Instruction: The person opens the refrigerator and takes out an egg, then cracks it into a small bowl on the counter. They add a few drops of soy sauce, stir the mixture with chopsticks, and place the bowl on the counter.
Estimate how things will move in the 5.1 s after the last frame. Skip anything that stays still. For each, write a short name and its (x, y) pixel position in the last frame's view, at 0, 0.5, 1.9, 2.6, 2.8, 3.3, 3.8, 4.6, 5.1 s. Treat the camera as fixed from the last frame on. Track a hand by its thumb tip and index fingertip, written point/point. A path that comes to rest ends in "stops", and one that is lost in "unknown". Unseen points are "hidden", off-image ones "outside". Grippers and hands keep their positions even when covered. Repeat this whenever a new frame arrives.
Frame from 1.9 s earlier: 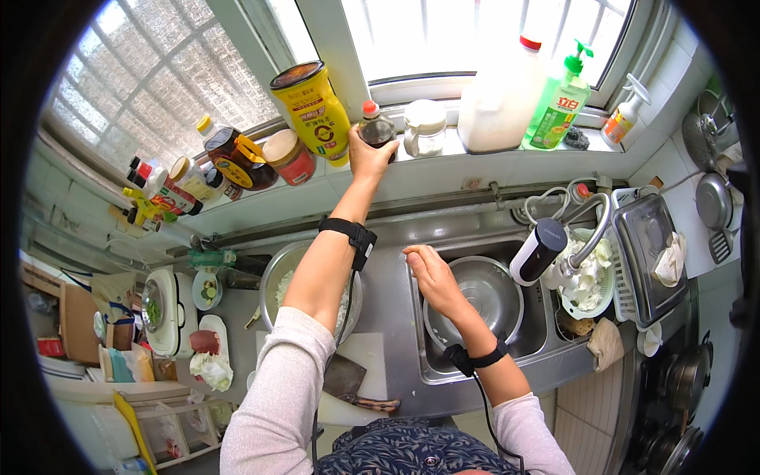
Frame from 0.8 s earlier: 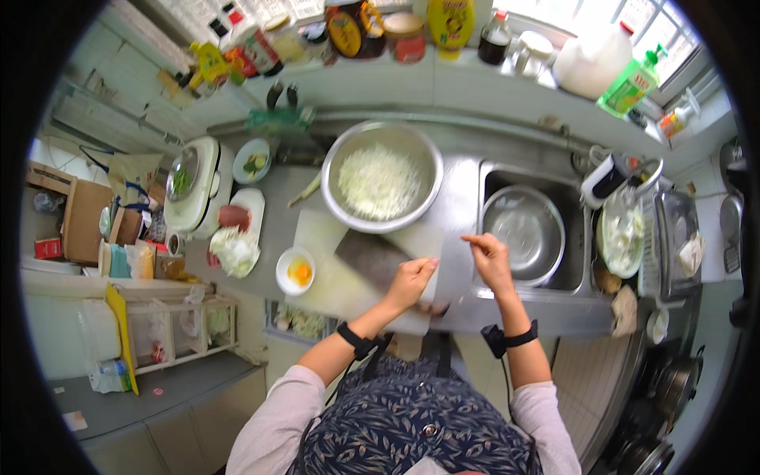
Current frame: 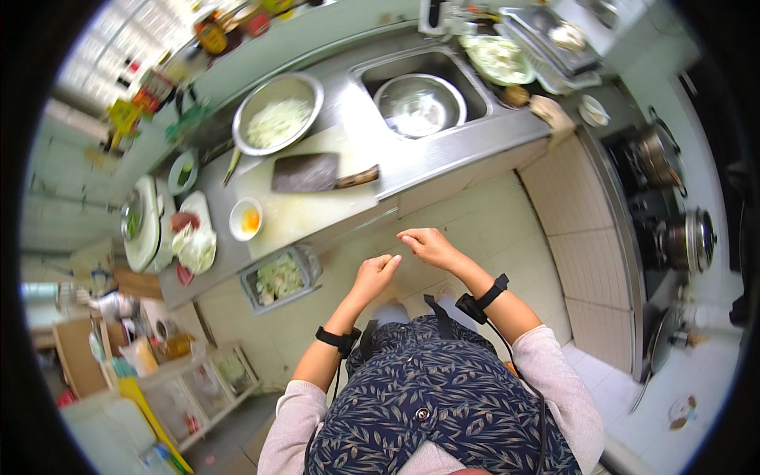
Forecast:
stacked rectangular metal trays: (550, 40) (550, 40) (557, 44) (546, 36) (535, 41) (529, 49) (520, 57) (512, 71) (514, 68)
crumpled cream cloth: (568, 36) (568, 36) (566, 38) (550, 30) (538, 36) (530, 47) (521, 59) (520, 80) (522, 83)
left hand: (399, 258)/(386, 273) (529, 229)/(522, 221) (530, 44)/(522, 55) (502, 32)/(499, 42) (488, 43)/(487, 52) (481, 58)/(482, 66) (472, 71)/(474, 79) (485, 74)/(475, 84) (486, 86)/(474, 92)
right hand: (403, 238)/(400, 236) (531, 228)/(523, 227) (597, 65)/(590, 68) (579, 59)/(574, 60) (568, 65)/(564, 67) (561, 74)/(560, 79) (557, 87)/(554, 91) (547, 110)/(542, 109) (552, 107)/(553, 104)

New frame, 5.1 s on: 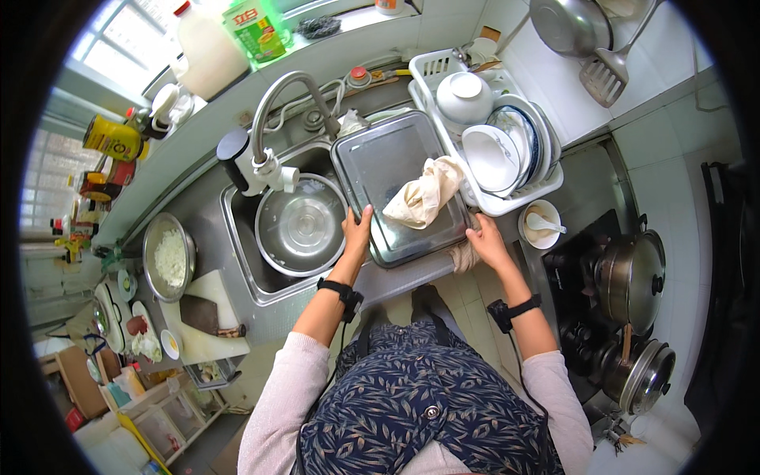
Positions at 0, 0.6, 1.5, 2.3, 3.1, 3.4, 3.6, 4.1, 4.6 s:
plain white bowl: (464, 99) (462, 99) (447, 89) (395, 144) (401, 143) (403, 146) (405, 146) (411, 145) (421, 139)
left hand: (368, 204)/(360, 205) (413, 146)/(389, 124) (408, 103)/(436, 123) (387, 160)/(393, 152) (390, 153)/(392, 150) (392, 156)/(395, 153) (392, 155)/(395, 152) (401, 151)/(396, 148) (408, 140)/(405, 142)
right hand: (467, 228)/(476, 213) (464, 85)/(480, 87) (457, 106)/(466, 62) (462, 88)/(474, 95) (456, 98)/(470, 103) (456, 96)/(469, 103) (458, 94)/(470, 101) (461, 93)/(473, 100) (456, 102)/(476, 77)

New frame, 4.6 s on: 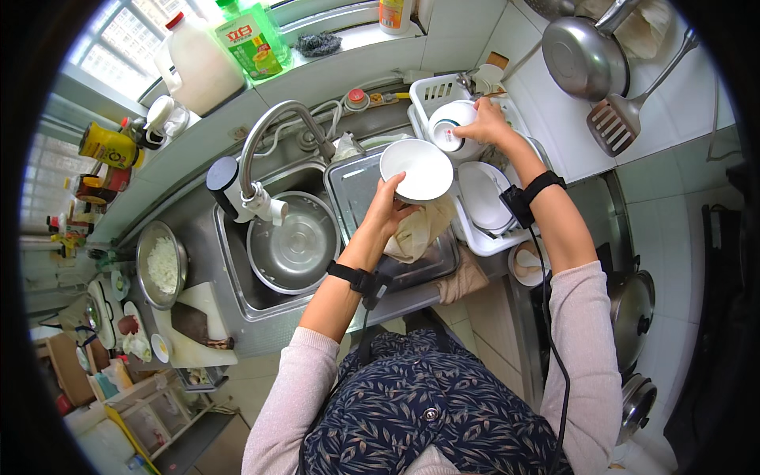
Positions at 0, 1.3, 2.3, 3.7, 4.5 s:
plain white bowl: (416, 170) (408, 197) (462, 270) (556, 222) (567, 231)
green-rimmed cartoon bowl: (457, 128) (418, 167) (502, 255) (571, 223) (578, 223)
left hand: (401, 172)/(400, 171) (377, 170)/(397, 164) (447, 227)/(459, 219) (572, 222)/(557, 218) (462, 147)/(468, 124)
right hand: (454, 133)/(478, 106) (441, 200)/(423, 186) (508, 275)/(493, 257) (561, 235)/(558, 229) (548, 213)/(561, 190)

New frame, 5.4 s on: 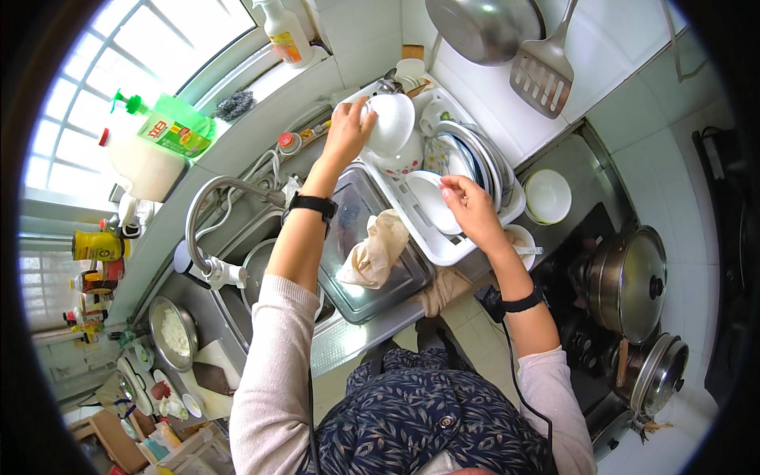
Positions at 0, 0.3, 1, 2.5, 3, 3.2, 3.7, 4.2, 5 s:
plain white bowl: (387, 123) (359, 113) (555, 192) stops
white bowl with small red flowers: (401, 157) (401, 157) (401, 157) (396, 139) (381, 116) (334, 170) (283, 345) (258, 452) (225, 435)
left hand: (372, 114)/(363, 97) (327, 123)/(351, 113) (523, 235)/(517, 196) (398, 144)/(388, 122) (372, 159)/(353, 124) (346, 213)/(301, 201) (289, 379)/(276, 350) (270, 467)/(264, 454) (229, 449)/(232, 440)
right hand: (442, 191)/(442, 181) (434, 158)/(425, 161) (566, 216)/(563, 218) (453, 207)/(456, 189) (419, 134)/(385, 158) (378, 177)/(356, 185) (304, 335)/(290, 315) (236, 432)/(243, 426) (203, 393)/(204, 388)

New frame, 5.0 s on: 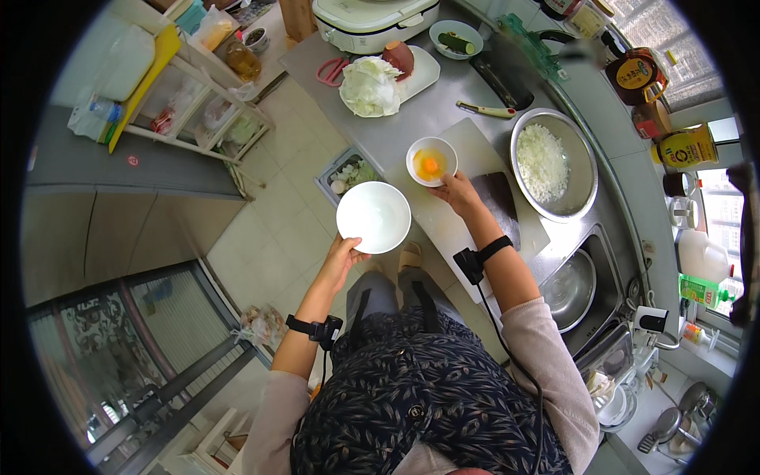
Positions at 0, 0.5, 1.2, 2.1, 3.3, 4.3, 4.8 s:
white bowl with small red flowers: (373, 217) (413, 171) (446, 162) (466, 154) (446, 180) (454, 189) (454, 189)
small white bowl with green flower: (431, 162) (456, 147) (466, 150) (494, 128) (473, 159) (461, 169) (454, 171)
left hand: (356, 236)/(358, 225) (397, 182)/(398, 172) (434, 173)/(432, 160) (444, 166)/(442, 152) (427, 184)/(424, 172) (437, 182)/(449, 143) (438, 182)/(451, 148)
right hand: (440, 172)/(437, 167) (467, 171)/(470, 154) (481, 177)/(503, 145) (519, 164)/(540, 124) (487, 187)/(500, 157) (478, 190)/(482, 159) (477, 183)/(471, 148)

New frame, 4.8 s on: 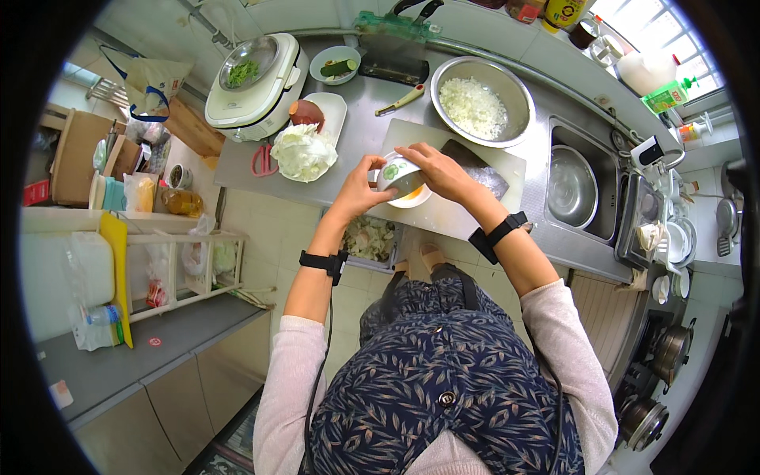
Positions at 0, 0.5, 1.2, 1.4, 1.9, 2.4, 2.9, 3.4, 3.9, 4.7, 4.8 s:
small white bowl with green flower: (399, 175) (378, 167) (421, 168) (514, 192) (615, 357) (597, 432) (593, 459) stops
left hand: (395, 190)/(385, 159) (367, 169)/(367, 170) (402, 167)/(416, 172) (499, 188)/(506, 197) (628, 346)/(613, 351) (605, 427)/(592, 428) (600, 455)/(590, 455) (602, 458)/(595, 458) (600, 461)/(594, 462) (602, 454)/(596, 452) (600, 457)/(594, 455)
right hand: (422, 168)/(398, 148) (444, 172)/(453, 144) (474, 201)/(475, 193) (539, 228)/(537, 218) (593, 381)/(593, 374) (566, 452)/(567, 449) outside outside outside outside outside

